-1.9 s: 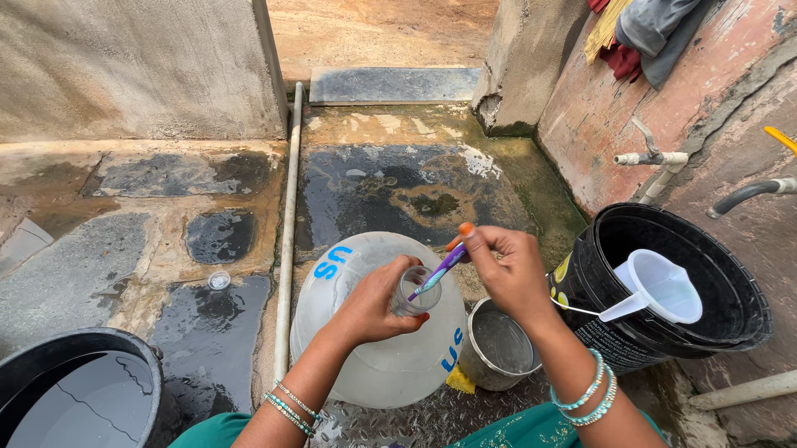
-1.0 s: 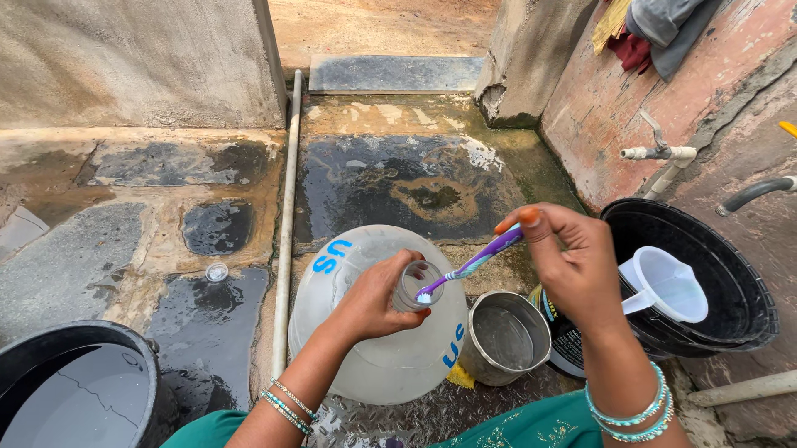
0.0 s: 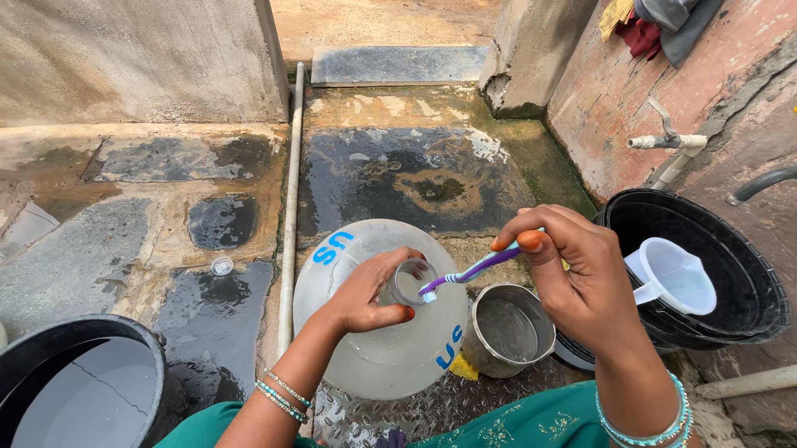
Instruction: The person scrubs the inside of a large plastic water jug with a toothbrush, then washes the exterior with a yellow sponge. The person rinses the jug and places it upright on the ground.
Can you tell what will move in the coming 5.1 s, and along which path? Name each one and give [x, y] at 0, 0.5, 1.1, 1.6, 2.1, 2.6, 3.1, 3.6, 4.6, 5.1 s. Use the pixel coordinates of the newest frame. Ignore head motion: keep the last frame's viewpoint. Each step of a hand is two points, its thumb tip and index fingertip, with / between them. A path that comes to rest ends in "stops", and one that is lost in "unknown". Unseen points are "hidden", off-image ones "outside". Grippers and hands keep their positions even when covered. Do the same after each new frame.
large clear plastic water jug with blue US lettering: [380, 310] [379, 312] [382, 310] [384, 307] [391, 307] [394, 301] [396, 305] [399, 296] stops
purple and teal toothbrush: [477, 268] [470, 270] [451, 276] [453, 275] [445, 277] [470, 263] [465, 269] [486, 261] [481, 258] [421, 271]
left hand: [405, 316]/[420, 265] [401, 322]/[423, 271] [416, 323]/[425, 271] [431, 323]/[411, 260] [417, 326]/[432, 269] [430, 314]/[430, 250] [419, 325]/[432, 268] [417, 341]/[422, 255] [432, 316]/[420, 250] [430, 321]/[423, 253]
right hand: [520, 226]/[505, 241] [510, 225]/[496, 244] [475, 234]/[471, 254] [482, 242]/[480, 259] [474, 230]/[469, 252] [512, 214]/[502, 235] [499, 220]/[489, 240] [531, 196]/[517, 224] [528, 211]/[515, 230] [425, 270]/[432, 261]

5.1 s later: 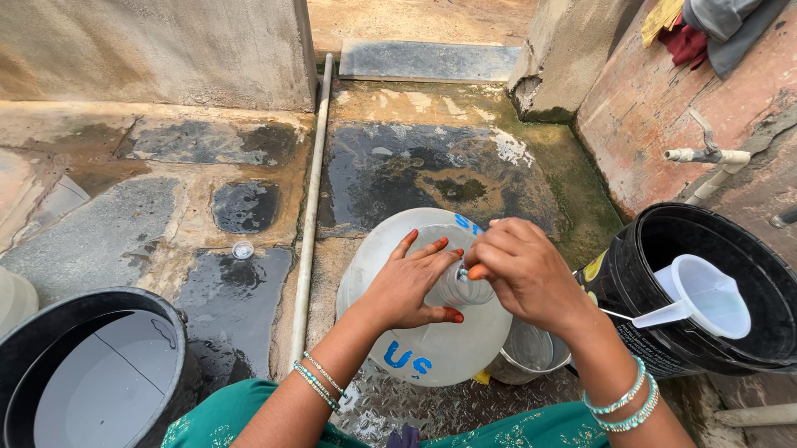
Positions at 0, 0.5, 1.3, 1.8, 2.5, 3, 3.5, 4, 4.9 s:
large clear plastic water jug with blue US lettering: [425, 297] [429, 298] [423, 310] [433, 316] [417, 295] [442, 314] [438, 300] [432, 306] [421, 300]
purple and teal toothbrush: [463, 274] [479, 257] [460, 283] [471, 322] [459, 259] [478, 300] [472, 266] [469, 304] [466, 280]
left hand: [461, 325]/[457, 255] [460, 320]/[454, 251] [439, 334]/[457, 273] [445, 343]/[463, 311] [423, 303]/[453, 259] [451, 335]/[488, 287] [465, 315]/[463, 255] [440, 342]/[466, 300] [438, 322]/[456, 261]
right hand: [468, 273]/[474, 264] [508, 223]/[485, 237] [480, 260]/[465, 273] [464, 314]/[467, 300] [500, 241]/[474, 248] [473, 286]/[477, 284] [503, 239]/[481, 249] [462, 295]/[468, 295] [499, 245]/[476, 263]

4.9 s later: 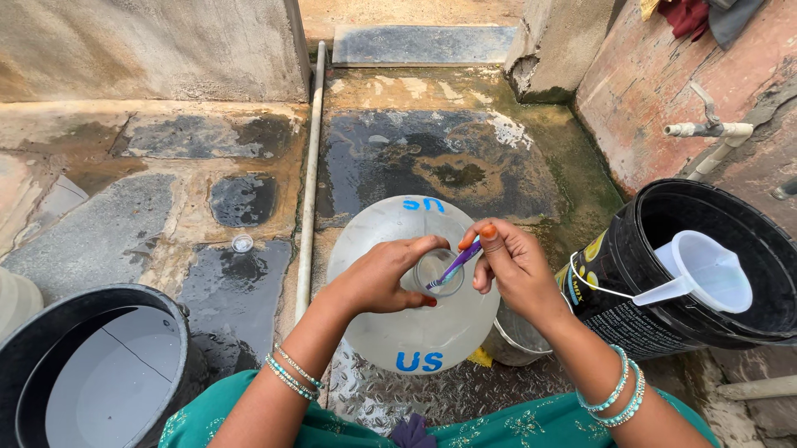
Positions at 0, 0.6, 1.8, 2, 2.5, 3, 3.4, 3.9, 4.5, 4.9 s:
large clear plastic water jug with blue US lettering: [413, 286] [431, 294] [440, 288] [422, 283] [412, 293] [423, 281] [398, 294] [399, 274] [399, 290] [394, 289]
purple and teal toothbrush: [456, 264] [464, 273] [500, 253] [477, 251] [487, 253] [501, 242] [496, 252] [484, 232] [477, 244] [488, 243]
left hand: [432, 307]/[447, 245] [443, 318]/[463, 263] [474, 301]/[464, 242] [463, 293]/[443, 237] [444, 306]/[451, 248] [459, 299]/[448, 232] [428, 308]/[436, 248] [443, 294]/[421, 222] [428, 299]/[434, 243] [423, 304]/[434, 249]
right hand: [487, 227]/[466, 246] [477, 228]/[472, 245] [538, 204]/[520, 224] [514, 214]/[498, 226] [535, 211]/[512, 228] [555, 195]/[530, 213] [564, 199]/[532, 216] [545, 192]/[516, 208] [535, 208]/[508, 223] [550, 194]/[519, 215]

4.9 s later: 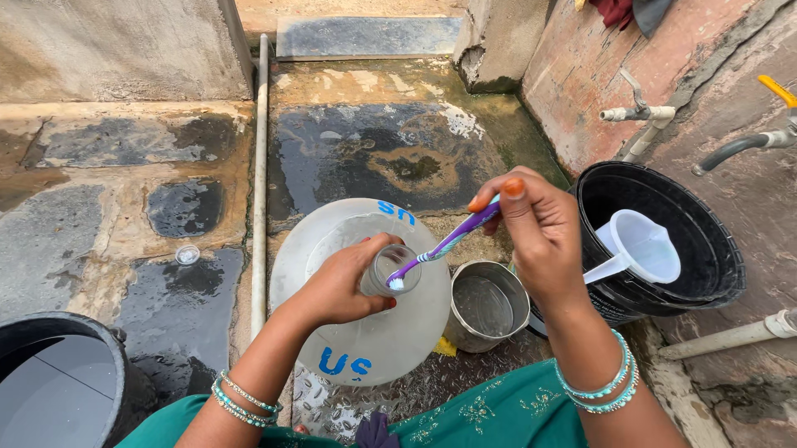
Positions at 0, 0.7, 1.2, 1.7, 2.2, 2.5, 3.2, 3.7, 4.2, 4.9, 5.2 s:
large clear plastic water jug with blue US lettering: [360, 292] [386, 297] [383, 296] [355, 266] [342, 241] [346, 230] [319, 260] [291, 284] [276, 293] [272, 284] [286, 263]
purple and teal toothbrush: [446, 243] [426, 273] [419, 280] [497, 260] [471, 290] stops
yellow sponge: [445, 347] [445, 347] [445, 347] [445, 347] [428, 334] [432, 338] [349, 272] [295, 209] [250, 224] [246, 232] [263, 311]
left hand: [391, 306]/[400, 249] [415, 314]/[428, 255] [414, 315]/[428, 264] [402, 259]/[393, 209] [384, 229]/[371, 189] [376, 221]/[365, 183] [331, 219]/[320, 211] [298, 242]/[292, 235] [256, 266]/[254, 260] [266, 250]/[261, 238] [281, 227]/[276, 220]
right hand: [506, 190]/[478, 212] [445, 233]/[444, 256] [431, 254]/[439, 269] [511, 226]/[511, 240] [431, 338]/[435, 336] [434, 350]/[435, 343] [339, 320]/[345, 284] [322, 224]/[315, 199] [281, 243]/[266, 228] [293, 261]/[289, 221] [269, 381]/[263, 314]

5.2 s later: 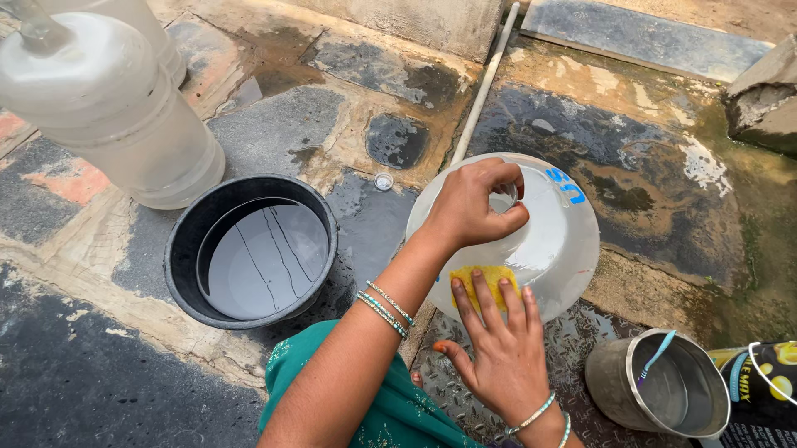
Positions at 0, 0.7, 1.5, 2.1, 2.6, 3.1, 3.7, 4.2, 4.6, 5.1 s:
large clear plastic water jug with blue US lettering: [503, 243] [531, 259] [488, 250] [479, 268] [478, 277] [470, 272] [479, 286] [467, 266] [468, 273] [454, 262]
yellow sponge: [484, 286] [468, 212] [519, 307] [544, 272] [508, 263] [552, 240] [547, 242] [544, 243] [552, 306] [543, 296]
left hand: [519, 206]/[514, 195] [580, 234]/[568, 213] [490, 199]/[475, 195] [465, 202]/[453, 190] [469, 215]/[462, 202] [454, 192]/[445, 183] [457, 208]/[452, 197] [434, 194]/[428, 185] [432, 194]/[427, 173] [399, 184]/[392, 170]
right hand: [437, 344]/[459, 280] [398, 254]/[444, 202] [461, 354]/[500, 300] [512, 325]/[537, 264] [462, 334]/[479, 258] [549, 283]/[540, 234] [592, 221]/[526, 218] [555, 274]/[536, 239] [572, 310]/[543, 296] [561, 297]/[536, 290]

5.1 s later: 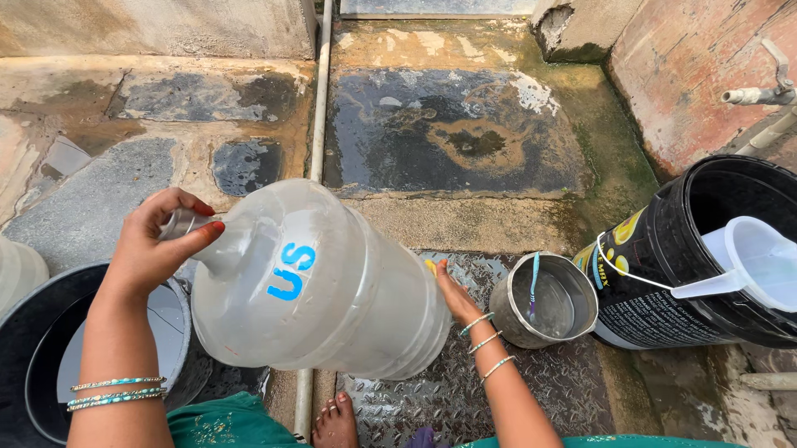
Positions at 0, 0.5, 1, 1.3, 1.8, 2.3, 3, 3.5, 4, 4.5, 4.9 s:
large clear plastic water jug with blue US lettering: [319, 280] [328, 273] [323, 267] [325, 266] [331, 263] [345, 264] [353, 263] [352, 262] [362, 257] [361, 257] [372, 252]
yellow sponge: [431, 266] [440, 260] [444, 258] [397, 248] [462, 293] [455, 253] [427, 255] [380, 188] [387, 193] [354, 239] [335, 292]
left hand: [219, 231]/[207, 219] [222, 231]/[211, 222] [217, 222]/[207, 215] [223, 221]/[209, 212] [228, 213]/[214, 205] [247, 215]/[232, 211] [253, 210]/[238, 206] [263, 207]/[251, 204] [292, 211]/[280, 203] [324, 206]/[306, 204] [347, 215]/[314, 202]
right hand: [448, 259]/[434, 259] [469, 257]/[442, 250] [449, 264]/[448, 253] [408, 291]/[398, 247] [492, 270]/[451, 278] [461, 260]/[455, 243] [414, 301]/[433, 256] [425, 171]/[368, 177] [396, 215]/[387, 182] [328, 309]/[347, 225] [299, 379]/[317, 289]

